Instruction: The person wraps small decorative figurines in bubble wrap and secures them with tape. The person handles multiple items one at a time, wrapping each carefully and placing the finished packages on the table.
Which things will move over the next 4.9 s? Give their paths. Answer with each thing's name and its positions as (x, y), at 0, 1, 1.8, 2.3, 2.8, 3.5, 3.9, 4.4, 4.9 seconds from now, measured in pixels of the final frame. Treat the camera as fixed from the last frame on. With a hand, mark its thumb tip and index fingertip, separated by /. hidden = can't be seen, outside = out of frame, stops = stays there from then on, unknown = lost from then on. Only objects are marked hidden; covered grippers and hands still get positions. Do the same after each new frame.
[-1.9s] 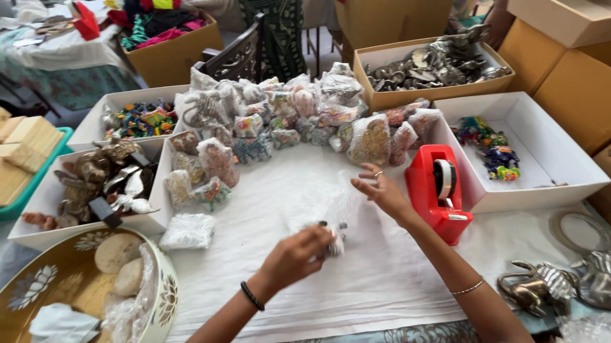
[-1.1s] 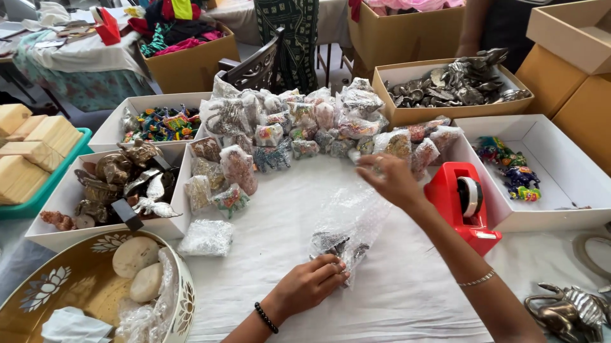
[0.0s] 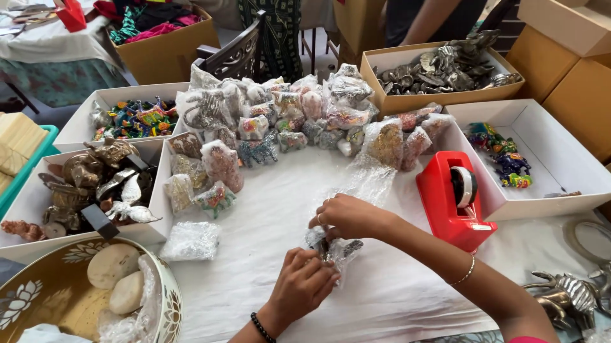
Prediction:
silver metal figurine: (332, 248) (344, 263) (352, 259) (354, 258) (352, 258) (341, 251) (342, 250) (348, 250) (349, 258)
bubble wrap sheet: (355, 198) (419, 247) (397, 247) (401, 246) (402, 243) (393, 234) (394, 234) (396, 231) (395, 244)
left hand: (337, 279)/(331, 276) (338, 273)/(338, 235) (340, 266)/(341, 256) stops
right hand: (330, 242)/(310, 227) (355, 267)/(348, 261) (487, 208)/(481, 206) (488, 213)/(485, 210) (483, 247)/(497, 242) (348, 247)/(346, 261) (349, 247)/(350, 266) (345, 253)/(369, 279) (366, 292)/(387, 313)

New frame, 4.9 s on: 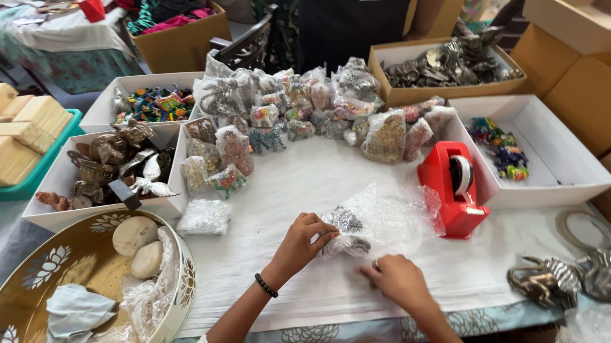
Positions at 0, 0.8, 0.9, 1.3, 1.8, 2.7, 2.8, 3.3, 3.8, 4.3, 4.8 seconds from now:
silver metal figurine: (345, 232) (337, 208) (339, 203) (346, 177) stops
bubble wrap sheet: (387, 219) (345, 247) (345, 244) (336, 214) (349, 219) (347, 220) (347, 220) (343, 218) (345, 216) (345, 218) (337, 217)
left hand: (336, 237)/(336, 231) (311, 199)/(313, 198) (318, 196)/(311, 192) (311, 176)/(319, 176) (340, 251)/(314, 229) (378, 270)/(373, 265) (375, 266)/(370, 262) (368, 267)/(375, 262) (360, 263)/(347, 241) (366, 266)/(350, 275) (362, 261)/(347, 272)
right hand: (360, 268)/(378, 287) (348, 191)/(362, 206) (349, 187)/(360, 201) (370, 167)/(368, 185) (365, 223)/(388, 191) (382, 209)/(373, 202) (377, 216)/(366, 205) (380, 220)/(364, 201) (378, 241)/(370, 236) (375, 219)/(374, 207) (362, 248)/(347, 225)

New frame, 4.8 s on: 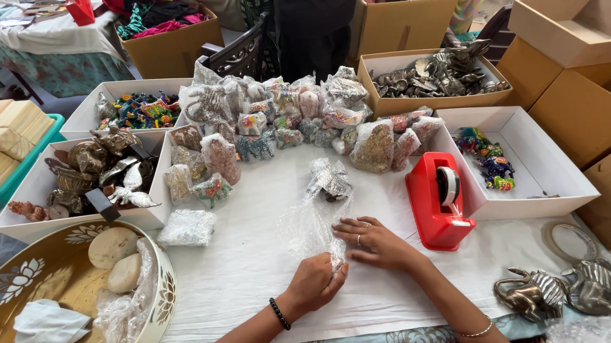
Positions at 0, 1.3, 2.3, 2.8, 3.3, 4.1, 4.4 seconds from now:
left hand: (346, 268)/(332, 280) (332, 271)/(354, 253) (303, 242)/(307, 230) (320, 261)/(325, 259) (313, 258)/(309, 260) (309, 253)/(304, 237) (311, 257)/(311, 243)
right hand: (348, 255)/(333, 232) (348, 259)/(337, 245) (351, 258)/(338, 249) (353, 258)/(339, 249) (352, 258)/(339, 249) (350, 256)/(340, 250) (351, 262)/(343, 255)

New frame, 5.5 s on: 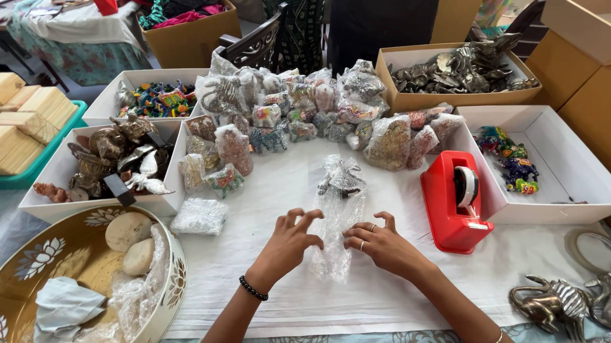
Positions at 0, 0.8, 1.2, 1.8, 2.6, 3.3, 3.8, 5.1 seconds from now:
bubble wrap sheet: (336, 227) (337, 220) (334, 224) (336, 221) (341, 211) (338, 206) (348, 187) (345, 169)
left hand: (300, 244)/(320, 250) (320, 244)/(330, 246) (315, 248)/(321, 248) (328, 251)/(328, 245) (331, 226)/(324, 219) (326, 218)/(329, 213) (338, 209)/(348, 194) (341, 172)/(320, 153)
right hand: (370, 244)/(348, 246) (350, 258)/(346, 244) (355, 259)/(349, 247) (342, 258)/(340, 239) (349, 231)/(356, 217) (344, 243)/(342, 225) (354, 219)/(350, 214) (355, 169)/(354, 168)

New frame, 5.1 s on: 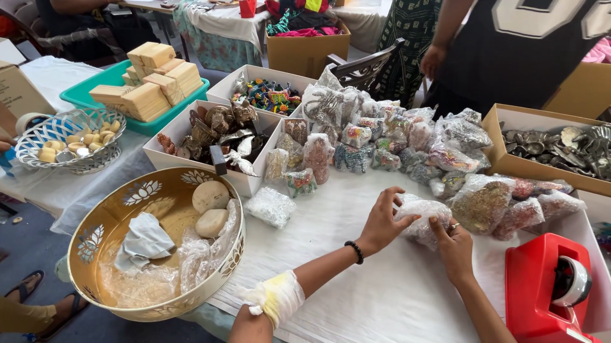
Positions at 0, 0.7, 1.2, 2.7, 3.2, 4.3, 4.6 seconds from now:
silver metal figurine: (423, 219) (424, 220) (408, 221) (407, 224) (409, 224) (409, 233) (406, 230)
bubble wrap sheet: (423, 215) (424, 220) (408, 225) (404, 231) stops
left hand: (419, 217)/(402, 190) (425, 223)/(404, 202) (405, 236)/(389, 197) (405, 230)/(407, 198) (406, 230)/(408, 198) (409, 240)/(413, 213) (407, 232)/(405, 201)
right hand: (433, 218)/(431, 217) (438, 217)/(431, 224) (425, 227)/(419, 223) (416, 231)/(421, 212) (417, 232)/(424, 213) (415, 232)/(417, 226) (419, 238)/(428, 223)

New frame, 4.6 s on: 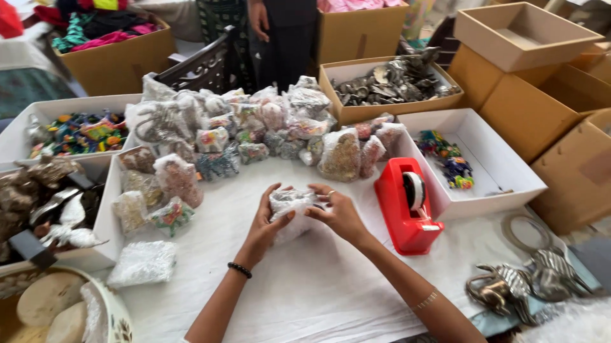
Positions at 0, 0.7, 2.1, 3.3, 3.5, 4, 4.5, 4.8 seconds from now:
right hand: (306, 210)/(309, 192) (435, 211)/(430, 201) (441, 242)/(435, 246) (433, 240)/(445, 250) (445, 253)/(459, 264) (385, 247)/(401, 244) (311, 245)/(315, 234) (297, 234)/(297, 226)

